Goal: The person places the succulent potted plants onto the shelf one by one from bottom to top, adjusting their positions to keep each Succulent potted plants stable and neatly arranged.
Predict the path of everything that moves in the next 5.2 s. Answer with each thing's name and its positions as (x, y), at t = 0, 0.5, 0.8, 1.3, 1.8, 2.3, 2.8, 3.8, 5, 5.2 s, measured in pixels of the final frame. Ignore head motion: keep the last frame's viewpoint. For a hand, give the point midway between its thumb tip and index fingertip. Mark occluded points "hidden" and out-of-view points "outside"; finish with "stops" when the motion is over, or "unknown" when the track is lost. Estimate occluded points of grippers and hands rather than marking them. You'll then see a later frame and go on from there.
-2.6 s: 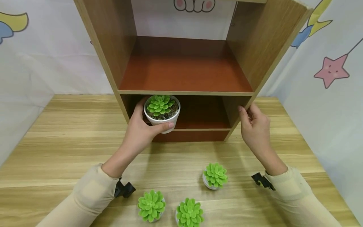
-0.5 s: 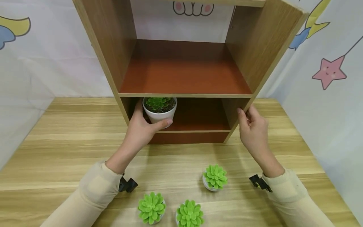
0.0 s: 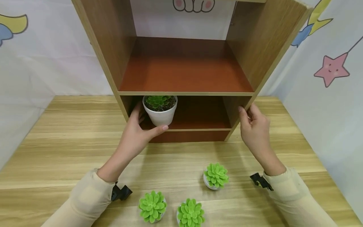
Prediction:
left hand: (153, 111) (151, 122) (148, 129) (149, 140) (150, 147) (151, 152) (150, 155) (146, 168) (146, 191) (148, 193)

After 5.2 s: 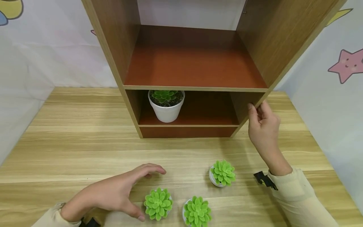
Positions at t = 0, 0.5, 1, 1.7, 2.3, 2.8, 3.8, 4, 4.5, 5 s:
left hand: (154, 191) (156, 192) (157, 196) (158, 201) (159, 201) (158, 203) (159, 205) (159, 206) (159, 203) (161, 202)

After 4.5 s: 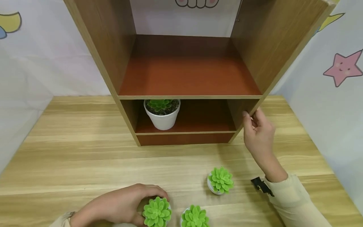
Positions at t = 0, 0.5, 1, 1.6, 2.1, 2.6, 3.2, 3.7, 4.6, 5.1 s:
small succulent in white pot: (157, 212) (158, 210) (158, 201) (163, 192) (168, 184) (176, 178) (185, 170) (189, 163) (196, 152) (200, 147)
left hand: (156, 212) (158, 210) (158, 201) (162, 193) (168, 185) (176, 178) (184, 169) (187, 164) (194, 153) (198, 148)

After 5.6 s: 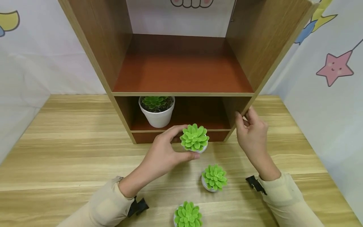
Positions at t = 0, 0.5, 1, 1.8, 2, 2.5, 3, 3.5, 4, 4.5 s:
small succulent in white pot: (195, 139) (198, 135) (200, 129) (202, 125) (203, 124) (204, 122) (203, 118) (206, 116) (205, 114) (207, 114)
left hand: (192, 140) (196, 137) (198, 132) (199, 127) (200, 126) (201, 124) (200, 121) (203, 118) (202, 117) (204, 115)

